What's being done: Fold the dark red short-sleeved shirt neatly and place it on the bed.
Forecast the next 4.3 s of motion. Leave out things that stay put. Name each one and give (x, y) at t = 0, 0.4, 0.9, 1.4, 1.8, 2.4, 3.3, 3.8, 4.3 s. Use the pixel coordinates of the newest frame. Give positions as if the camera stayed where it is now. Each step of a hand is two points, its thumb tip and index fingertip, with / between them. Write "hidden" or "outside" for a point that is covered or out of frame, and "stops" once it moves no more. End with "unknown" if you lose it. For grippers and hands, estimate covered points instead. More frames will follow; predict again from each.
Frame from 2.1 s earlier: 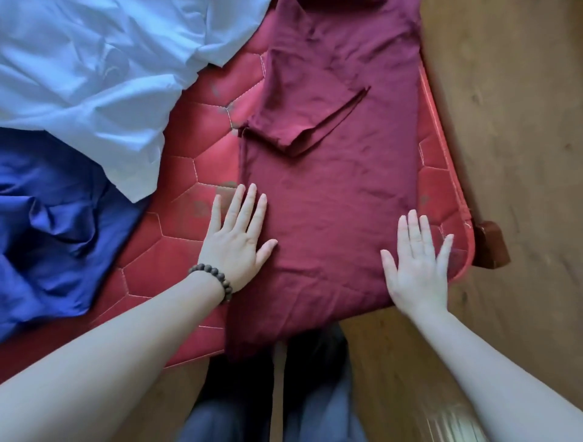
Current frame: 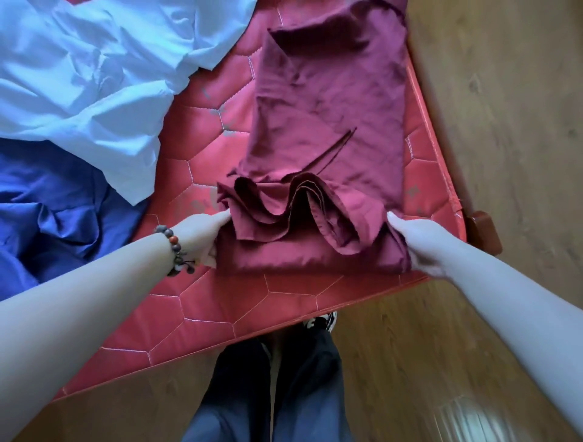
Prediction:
dark red short-sleeved shirt: (321, 164) (321, 160) (323, 152) (321, 153) (324, 149) (322, 130) (331, 110) (310, 119) (324, 153)
right hand: (379, 213)/(371, 224) (367, 238)/(355, 188) (376, 168)/(394, 193) (384, 157)/(394, 175) (405, 123)/(403, 128) (396, 43)/(396, 57) (398, 31)/(412, 28) (366, 131)/(394, 137) (391, 112)/(413, 116)

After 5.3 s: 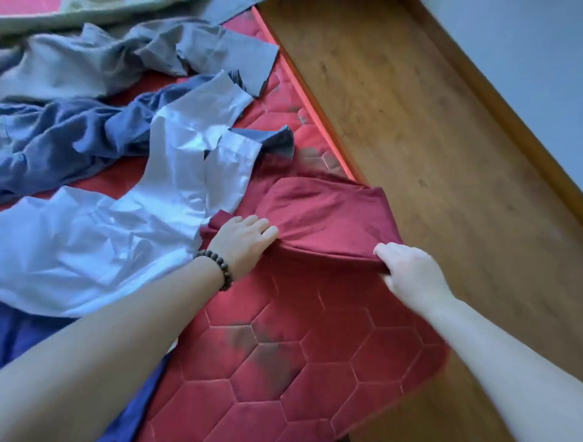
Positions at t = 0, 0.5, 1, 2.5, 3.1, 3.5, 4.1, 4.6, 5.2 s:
dark red short-sleeved shirt: (319, 219) (292, 312) (288, 309) (341, 292) (341, 292) (341, 292) (341, 292) (326, 268) (320, 255)
left hand: (253, 247)/(265, 238) (220, 332)/(234, 298) (240, 305)/(222, 281) (305, 259)/(287, 234) (333, 320)/(314, 285) (310, 335)/(297, 303) (270, 326)/(301, 299) (272, 276)/(275, 294) (260, 255)/(256, 260)
right hand: (385, 278)/(386, 262) (307, 389)/(308, 372) (325, 250)/(322, 216) (308, 260)/(300, 239) (338, 308)/(332, 278) (368, 323)/(366, 291) (412, 287)/(374, 279) (371, 257)/(379, 272) (375, 244)/(375, 252)

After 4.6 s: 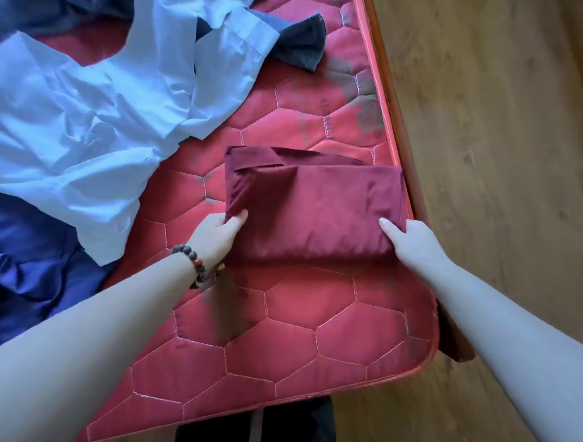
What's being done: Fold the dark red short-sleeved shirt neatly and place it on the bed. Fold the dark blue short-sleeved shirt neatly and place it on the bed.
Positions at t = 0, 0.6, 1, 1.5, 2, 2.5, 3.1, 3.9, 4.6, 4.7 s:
dark red short-sleeved shirt: (314, 210) (313, 194) (311, 199) (311, 199) (311, 199) (311, 210) (303, 241) outside outside outside
left hand: (249, 208)/(250, 231) (239, 178)/(236, 184) (260, 176)/(255, 152) (283, 193)/(279, 157) (282, 200)/(269, 163) (263, 212)/(252, 185) (256, 245)/(240, 208) outside outside outside
right hand: (379, 218)/(383, 239) (389, 202)/(386, 213) (354, 185)/(370, 165) (328, 197)/(338, 167) (344, 204)/(355, 175) (352, 213)/(380, 190) (350, 237)/(370, 205) outside outside outside

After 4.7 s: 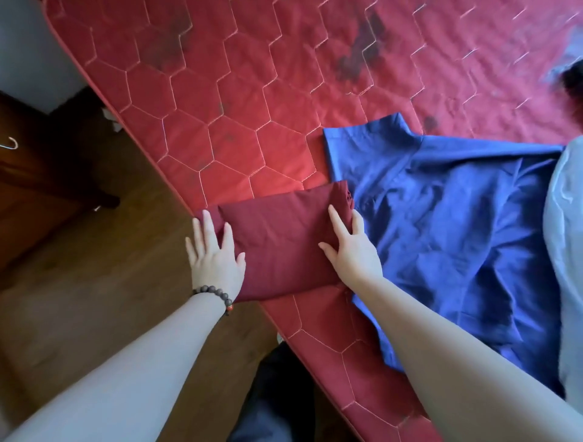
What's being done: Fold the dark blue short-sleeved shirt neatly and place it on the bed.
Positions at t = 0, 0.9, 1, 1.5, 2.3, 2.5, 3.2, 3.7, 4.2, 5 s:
dark red short-sleeved shirt: (278, 242) (399, 310) (399, 310) (399, 310) hidden hidden hidden hidden hidden hidden
dark blue short-sleeved shirt: (455, 228) (459, 251) (474, 243) outside hidden hidden hidden hidden hidden hidden
left hand: (240, 254)/(226, 225) (444, 299)/(424, 294) (477, 294)/(451, 290) unknown
right hand: (322, 241)/(332, 204) (416, 342)/(427, 345) (454, 334)/(462, 353) unknown

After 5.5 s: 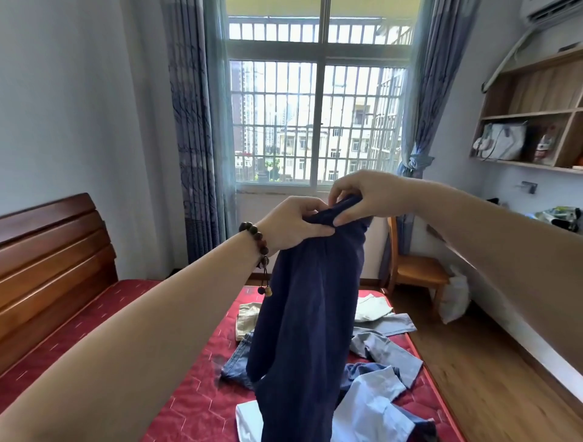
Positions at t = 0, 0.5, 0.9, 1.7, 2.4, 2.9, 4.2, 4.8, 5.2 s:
dark blue short-sleeved shirt: (308, 324) (335, 308) (354, 304) (353, 327) (384, 304) (453, 312) hidden outside outside
left hand: (331, 230)/(331, 224) (296, 237)/(309, 241) (350, 248)/(330, 250) (320, 235)/(302, 249) (330, 296)/(320, 300) (330, 243)/(320, 249) outside outside outside
right hand: (331, 224)/(328, 210) (348, 194)/(342, 191) (339, 186)/(340, 185) (401, 199)/(403, 195) (415, 169)/(411, 163) (542, 174)/(535, 172) outside outside outside

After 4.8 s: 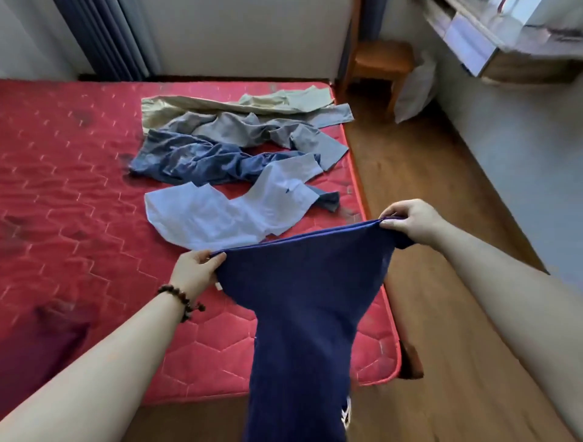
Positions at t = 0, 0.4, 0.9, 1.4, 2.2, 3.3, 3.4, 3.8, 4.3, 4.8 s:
dark blue short-sleeved shirt: (305, 310) (309, 282) (313, 265) (315, 265) (314, 277) (313, 285) stops
left hand: (224, 257)/(227, 260) (254, 231)/(254, 236) (279, 223)/(275, 221) (295, 219)/(288, 221) (298, 252)/(291, 238) (274, 344)/(267, 350) (272, 341)/(266, 350) (267, 346)/(259, 353) (258, 373)/(252, 379) (246, 384)/(245, 397)
right hand: (381, 224)/(380, 223) (356, 220)/(354, 220) (344, 216)/(362, 211) (348, 216)/(351, 218) (335, 264)/(344, 252) (308, 345)/(317, 325) (299, 352)/(306, 331) (281, 361)/(287, 339) (273, 328)/(273, 328) (269, 335)/(263, 317)

